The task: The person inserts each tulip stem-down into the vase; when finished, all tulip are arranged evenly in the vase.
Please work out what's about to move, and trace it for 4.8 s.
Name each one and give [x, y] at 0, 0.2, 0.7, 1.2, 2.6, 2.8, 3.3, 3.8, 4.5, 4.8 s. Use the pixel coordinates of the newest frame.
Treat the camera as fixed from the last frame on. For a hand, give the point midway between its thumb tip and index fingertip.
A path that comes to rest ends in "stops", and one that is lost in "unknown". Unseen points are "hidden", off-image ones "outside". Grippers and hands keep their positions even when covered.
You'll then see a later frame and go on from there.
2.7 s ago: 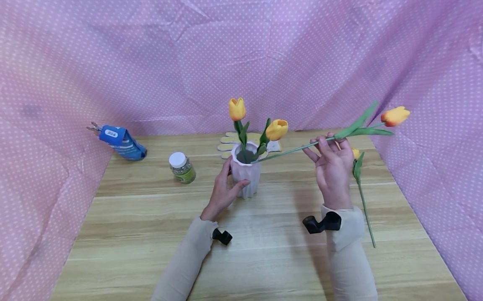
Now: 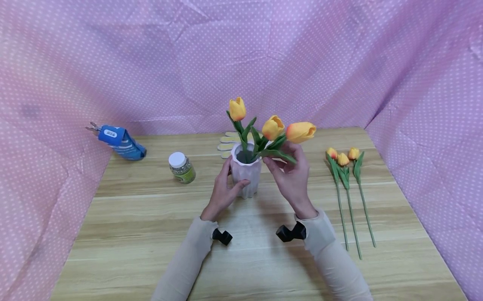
yellow-orange tulip: [276, 145] [267, 150] [262, 152] stops
right hand: [270, 152] [268, 154] [280, 157] [308, 155] [343, 180] [340, 184] [337, 188] [336, 191] [331, 192] [330, 193]

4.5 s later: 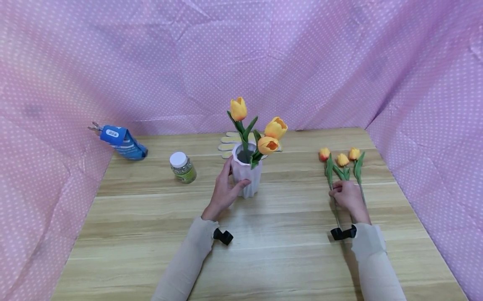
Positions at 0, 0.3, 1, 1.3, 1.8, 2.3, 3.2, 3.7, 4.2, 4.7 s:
yellow tulip with red base: [331, 185] [330, 185] [327, 185] [326, 184] [327, 183] [328, 178] [329, 174] [333, 169] [336, 157] [337, 142]
right hand: [332, 192] [331, 193] [327, 189] [325, 190] [326, 186] [324, 182] [322, 177] [328, 170] [331, 157] [330, 142]

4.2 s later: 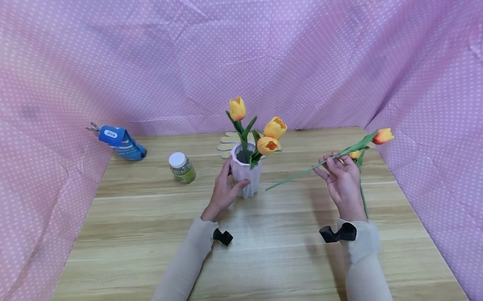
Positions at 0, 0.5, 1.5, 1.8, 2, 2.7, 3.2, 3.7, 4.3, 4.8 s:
yellow tulip with red base: [335, 156] [336, 141] [326, 121] [323, 116] [322, 115] [303, 122] [285, 136] [283, 141] [284, 140] [275, 144]
right hand: [331, 157] [330, 142] [316, 120] [308, 118] [305, 117] [273, 134] [263, 147] [265, 153] [293, 143] [283, 145]

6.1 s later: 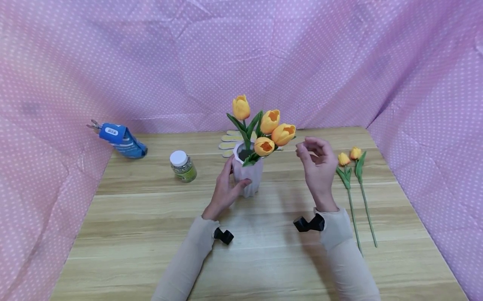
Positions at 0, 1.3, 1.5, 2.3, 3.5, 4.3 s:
right hand: [302, 142] [356, 162] [355, 168] [352, 184] [348, 193] [336, 192]

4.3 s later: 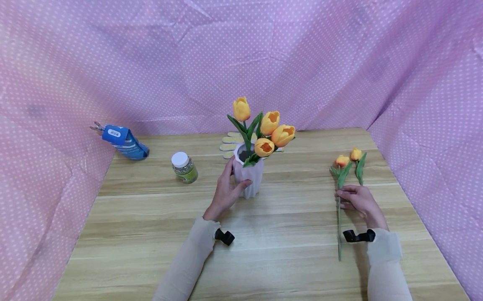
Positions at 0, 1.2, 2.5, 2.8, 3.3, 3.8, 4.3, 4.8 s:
red-yellow tulip bud: [339, 190] [337, 184] [342, 172] [342, 169] [342, 154] [338, 138] [334, 130] [333, 128]
right hand: [337, 193] [336, 184] [345, 171] [346, 166] [345, 150] [342, 134] [334, 125] [332, 123]

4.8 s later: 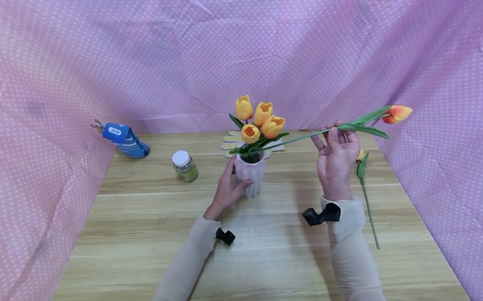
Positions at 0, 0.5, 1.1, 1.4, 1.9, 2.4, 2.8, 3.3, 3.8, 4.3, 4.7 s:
red-yellow tulip bud: [337, 128] [342, 131] [342, 135] [349, 136] [359, 139] [359, 141] [346, 141] [342, 140] [330, 142] [316, 146] [308, 145]
right hand: [336, 123] [335, 127] [342, 129] [348, 131] [360, 133] [360, 136] [346, 136] [336, 135] [311, 139] [295, 143] [291, 144]

